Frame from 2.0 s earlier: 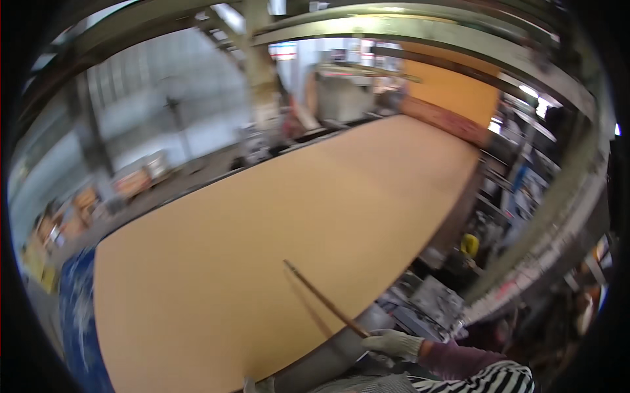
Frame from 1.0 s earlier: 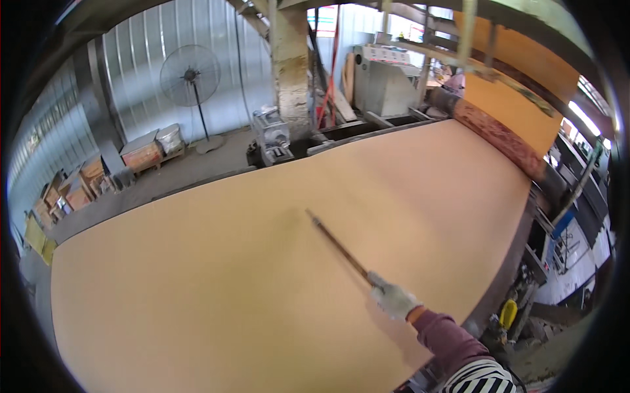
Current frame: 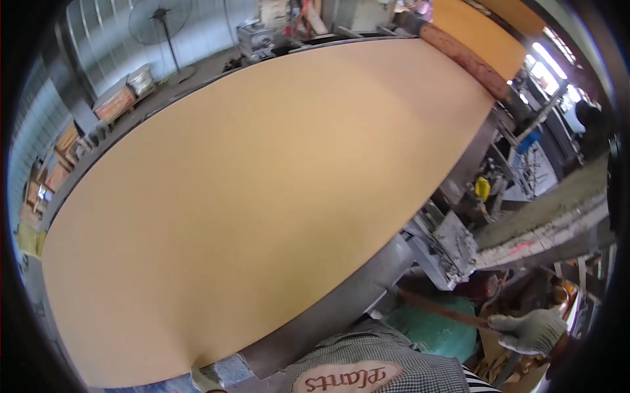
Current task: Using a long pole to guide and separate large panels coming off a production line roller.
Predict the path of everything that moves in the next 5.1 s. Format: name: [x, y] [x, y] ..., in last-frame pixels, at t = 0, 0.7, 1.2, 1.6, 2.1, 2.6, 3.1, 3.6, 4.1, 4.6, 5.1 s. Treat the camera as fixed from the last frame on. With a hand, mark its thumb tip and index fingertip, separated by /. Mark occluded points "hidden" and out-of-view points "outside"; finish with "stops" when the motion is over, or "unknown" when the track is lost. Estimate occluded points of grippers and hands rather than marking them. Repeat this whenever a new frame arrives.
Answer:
long wooden pole with blade: [448, 312] [412, 182] [308, 256] [313, 256] [325, 211] [328, 148] [304, 72] [305, 112] [435, 261] [322, 278] [316, 279]
large tan sheet: [167, 231] [78, 353] hidden hidden hidden hidden hidden hidden hidden hidden hidden
large tan sheet: hidden [239, 204] [245, 207] [238, 175] [281, 149] [254, 139] [209, 150] [171, 208] [147, 265] [112, 323] [112, 323]
left hand: [201, 356]/[208, 361] [179, 373]/[175, 365] [243, 342]/[244, 337] [231, 345]/[234, 339] [228, 328]/[235, 323] [247, 322]/[253, 313] [244, 302]/[248, 297] [229, 358]/[231, 352] [161, 372]/[158, 370] [279, 335]/[284, 335] [259, 327]/[269, 322]
right hand: [500, 342]/[495, 323] [360, 267]/[361, 273] [334, 320]/[334, 313] [351, 311]/[352, 309] [360, 259]/[358, 259] [374, 185]/[362, 176] [322, 92]/[320, 86] [335, 130]/[328, 129] [488, 315]/[480, 309] [363, 326]/[375, 331] [344, 326]/[349, 328]

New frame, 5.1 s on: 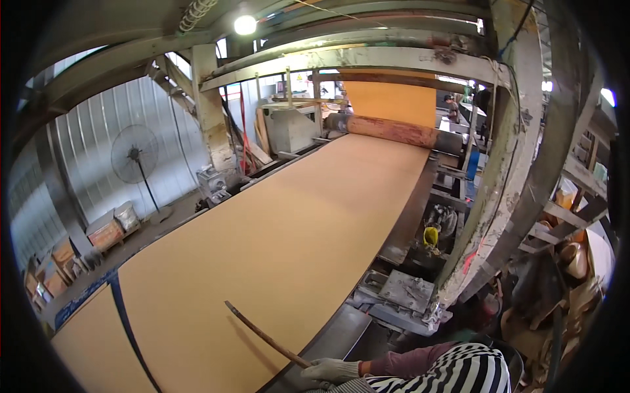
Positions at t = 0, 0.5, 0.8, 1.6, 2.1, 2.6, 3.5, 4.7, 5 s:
long wooden pole with blade: [268, 340] [272, 339] [285, 329] [284, 253] [241, 207] [289, 281] [259, 220] [273, 298] [267, 284]
large tan sheet: [266, 265] [248, 271] [234, 283] [219, 257] [185, 266] [170, 324] [108, 372] hidden hidden
large tan sheet: hidden hidden hidden hidden hidden hidden [200, 271] [205, 300] [214, 276]
left hand: outside outside outside [242, 367]/[248, 366] [237, 382]/[243, 381] outside outside [256, 390]/[264, 386] outside
right hand: [299, 373]/[309, 376] [304, 375]/[316, 378] [314, 364]/[328, 369] [312, 270]/[312, 269] [253, 215]/[252, 210] [327, 288]/[321, 283] [270, 290]/[271, 286] [322, 330]/[323, 342] [310, 308]/[315, 317]

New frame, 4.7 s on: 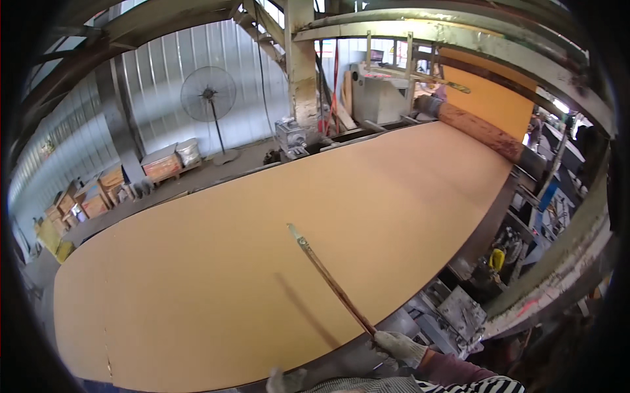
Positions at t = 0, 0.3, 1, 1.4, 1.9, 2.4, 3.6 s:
long wooden pole with blade: [335, 287] [332, 269] [340, 183] [307, 171] [397, 305] [472, 274] [513, 260]
large tan sheet: [256, 270] [275, 246] [258, 219] [231, 230] [213, 280] [156, 306] hidden
left hand: [273, 369]/[283, 366] [271, 376]/[280, 376] [261, 348]/[269, 346] [250, 363]/[258, 361] [195, 392]/[198, 388] [277, 381]/[284, 380] [309, 348]/[318, 347]
right hand: [375, 335]/[369, 346] [371, 308]/[371, 316] [357, 203]/[356, 196] [322, 184]/[322, 180] [434, 320]/[424, 308] [511, 293]/[514, 290] [526, 247]/[528, 246]

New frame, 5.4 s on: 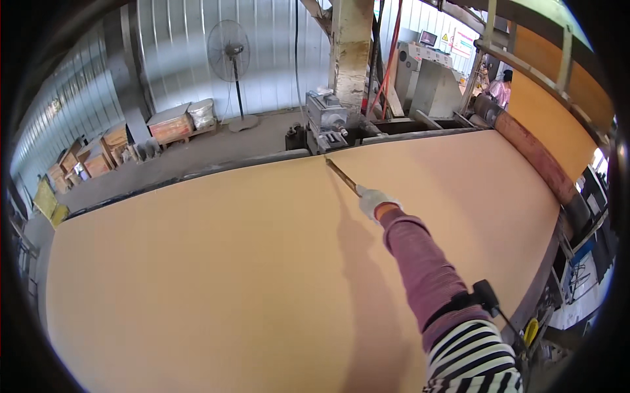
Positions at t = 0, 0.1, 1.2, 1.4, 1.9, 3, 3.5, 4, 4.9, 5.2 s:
long wooden pole with blade: [345, 178] [350, 212] [471, 388] hidden outside [384, 320] [383, 188] [352, 220] outside outside
large tan sheet: [207, 280] [193, 301] [93, 342] [73, 346] hidden hidden hidden hidden hidden hidden
large tan sheet: hidden hidden outside outside hidden [352, 335] [253, 262] [194, 332] hidden hidden
large tan sheet: hidden hidden hidden hidden hidden hidden hidden hidden [396, 387] [326, 390]
right hand: [365, 199]/[362, 190] [379, 236]/[371, 225] outside unknown

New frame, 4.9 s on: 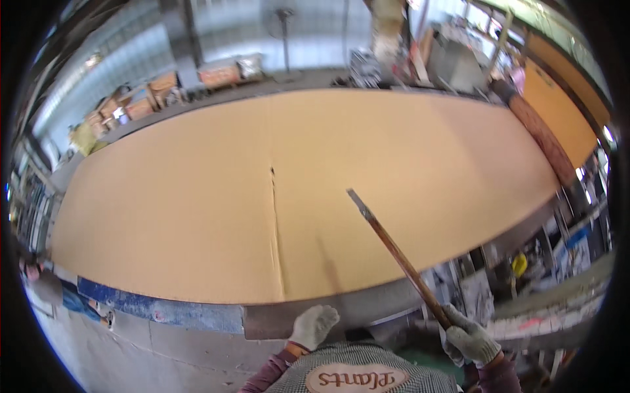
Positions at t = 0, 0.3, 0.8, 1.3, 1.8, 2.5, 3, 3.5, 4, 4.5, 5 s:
long wooden pole with blade: [402, 259] [392, 226] [384, 201] [366, 231] [409, 237] [409, 131] [373, 119] [426, 359] [440, 198] [304, 234] [358, 256]
large tan sheet: [404, 187] [362, 174] [298, 178] [317, 178] [387, 161] [320, 129] [271, 148] [224, 200] [153, 211] [90, 214] [90, 214]
large tan sheet: hidden hidden hidden hidden hidden hidden hidden hidden [348, 176] [270, 195] [284, 188]
left hand: [313, 309]/[318, 309] [268, 279]/[269, 272] [268, 293]/[274, 284] [281, 291]/[286, 285] [274, 283]/[280, 280] [262, 286]/[268, 285] [241, 306]/[248, 306] [183, 296]/[189, 292] [159, 307]/[162, 302] [233, 308]/[235, 294] [243, 299]/[251, 294]
right hand: [450, 333]/[447, 307] [452, 297]/[444, 270] [443, 264]/[433, 244] [406, 305]/[401, 304] [410, 289]/[406, 300] [421, 157]/[421, 152] [389, 139]/[388, 135] outside/[473, 381] [402, 252]/[405, 261] [316, 314]/[313, 310] [374, 322]/[377, 318]

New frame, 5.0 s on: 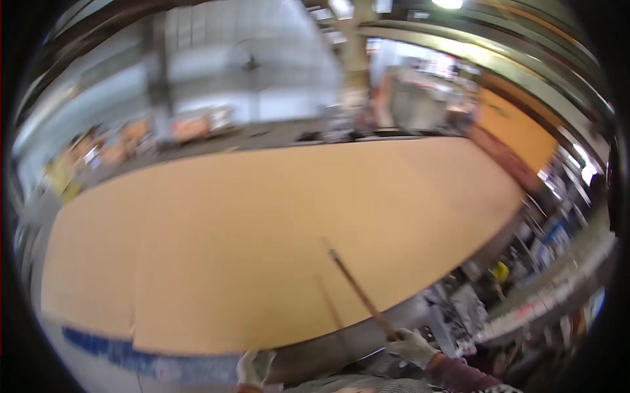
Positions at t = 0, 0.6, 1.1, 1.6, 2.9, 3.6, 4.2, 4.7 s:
long wooden pole with blade: [361, 294] [390, 263] [389, 213] [361, 155] [405, 275] [391, 247] [378, 280] [396, 267]
large tan sheet: [285, 241] [333, 216] [318, 200] [283, 196] [159, 254] [159, 254] hidden hidden
large tan sheet: hidden hidden hidden hidden [390, 220] [320, 220] [330, 223] [366, 214]
left hand: [253, 348]/[260, 342] [282, 320]/[289, 319] [279, 317]/[283, 316] [271, 333]/[274, 332] [315, 343]/[321, 342] [244, 338]/[249, 331] [262, 340]/[260, 336] [274, 325]/[274, 325]
right hand: [387, 347]/[388, 344] [411, 309]/[410, 308] [419, 246]/[412, 242] [369, 170]/[369, 166] [442, 331]/[436, 336] [433, 298]/[433, 311] [403, 329]/[403, 336] [412, 310]/[407, 319]

